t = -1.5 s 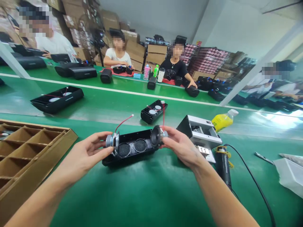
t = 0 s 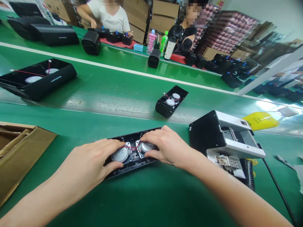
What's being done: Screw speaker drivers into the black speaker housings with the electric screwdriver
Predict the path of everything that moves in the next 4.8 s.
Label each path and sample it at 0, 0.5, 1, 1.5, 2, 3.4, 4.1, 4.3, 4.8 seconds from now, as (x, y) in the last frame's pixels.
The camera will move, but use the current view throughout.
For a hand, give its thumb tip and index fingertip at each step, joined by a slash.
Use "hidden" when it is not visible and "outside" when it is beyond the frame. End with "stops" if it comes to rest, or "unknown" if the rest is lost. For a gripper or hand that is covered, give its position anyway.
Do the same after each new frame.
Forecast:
black speaker housing: (133, 153) (133, 153) (130, 156) (151, 184) (162, 196) (156, 192) stops
round silver speaker driver: (121, 154) (121, 154) (121, 154) (138, 179) (155, 192) (149, 189) stops
round silver speaker driver: (146, 147) (146, 146) (146, 146) (166, 173) (180, 189) (175, 188) (174, 187) stops
left hand: (124, 160)/(124, 146) (122, 158)/(124, 145) (121, 180)/(116, 131) (128, 193)/(136, 152) (146, 211)/(149, 175) (153, 199)/(149, 179) (152, 199)/(149, 178) (153, 201)/(150, 179) (151, 200)/(147, 176)
right hand: (145, 155)/(141, 144) (150, 150)/(144, 141) (154, 165)/(148, 127) (173, 204)/(174, 149) (189, 222)/(184, 179) (178, 204)/(173, 178) (177, 202)/(172, 175) stops

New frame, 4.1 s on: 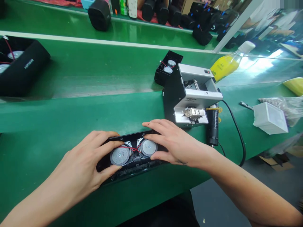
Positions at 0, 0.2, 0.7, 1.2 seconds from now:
left hand: (123, 162)/(122, 147) (124, 163)/(122, 147) (123, 163)/(120, 146) (132, 158)/(139, 143)
right hand: (149, 158)/(145, 138) (149, 158)/(145, 138) (149, 158)/(144, 137) (219, 120)/(218, 120)

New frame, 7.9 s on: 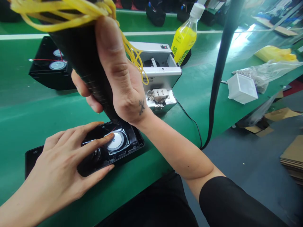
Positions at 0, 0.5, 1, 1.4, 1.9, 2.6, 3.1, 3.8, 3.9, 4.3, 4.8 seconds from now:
round silver speaker driver: (92, 153) (92, 153) (92, 153) (92, 153) (92, 153) (92, 153) (92, 153) (92, 153) (92, 153) (87, 151) (91, 150)
left hand: (107, 160)/(111, 139) (108, 159)/(111, 139) (107, 163)/(111, 137) (120, 126)/(120, 132) (119, 130)/(125, 128) (97, 166)/(98, 178) (111, 168)/(112, 174) (116, 165)/(120, 164) (120, 168)/(120, 153) (101, 147)/(104, 135) (113, 150)/(111, 132)

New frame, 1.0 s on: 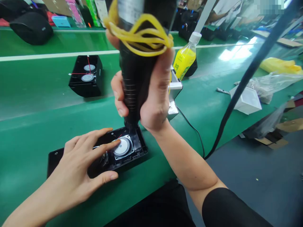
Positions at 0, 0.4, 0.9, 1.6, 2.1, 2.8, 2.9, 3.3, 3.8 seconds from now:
left hand: (114, 167)/(118, 143) (126, 133)/(126, 138) (126, 137)/(130, 135) (108, 168)/(108, 178) (119, 170)/(120, 177) (123, 169)/(126, 168) (127, 171)/(127, 158) (110, 152)/(112, 141) (119, 155)/(118, 139)

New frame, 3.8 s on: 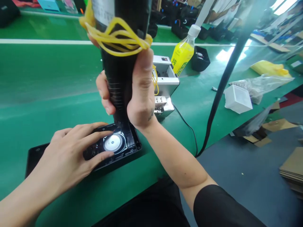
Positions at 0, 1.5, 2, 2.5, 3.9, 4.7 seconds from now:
black speaker housing: (86, 153) (88, 154) (87, 154) (94, 152) (108, 151) (105, 150)
round silver speaker driver: (90, 151) (91, 149) (85, 154) (93, 151) (99, 151) (96, 151)
round silver speaker driver: (114, 143) (113, 142) (114, 144) (119, 142) (126, 141) (124, 140)
black electric screwdriver with yellow bands: hidden (87, 57) hidden outside (64, 43) (33, 55)
left hand: (111, 152)/(111, 135) (109, 147)/(110, 136) (96, 166)/(103, 142) (101, 160)/(113, 145) (106, 168)/(116, 147) (103, 166)/(117, 146)

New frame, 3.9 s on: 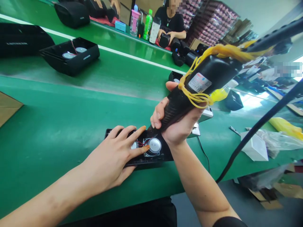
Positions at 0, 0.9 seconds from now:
black electric screwdriver with yellow bands: (194, 91) (184, 95)
right hand: (220, 96)/(169, 85) (195, 102)/(157, 100)

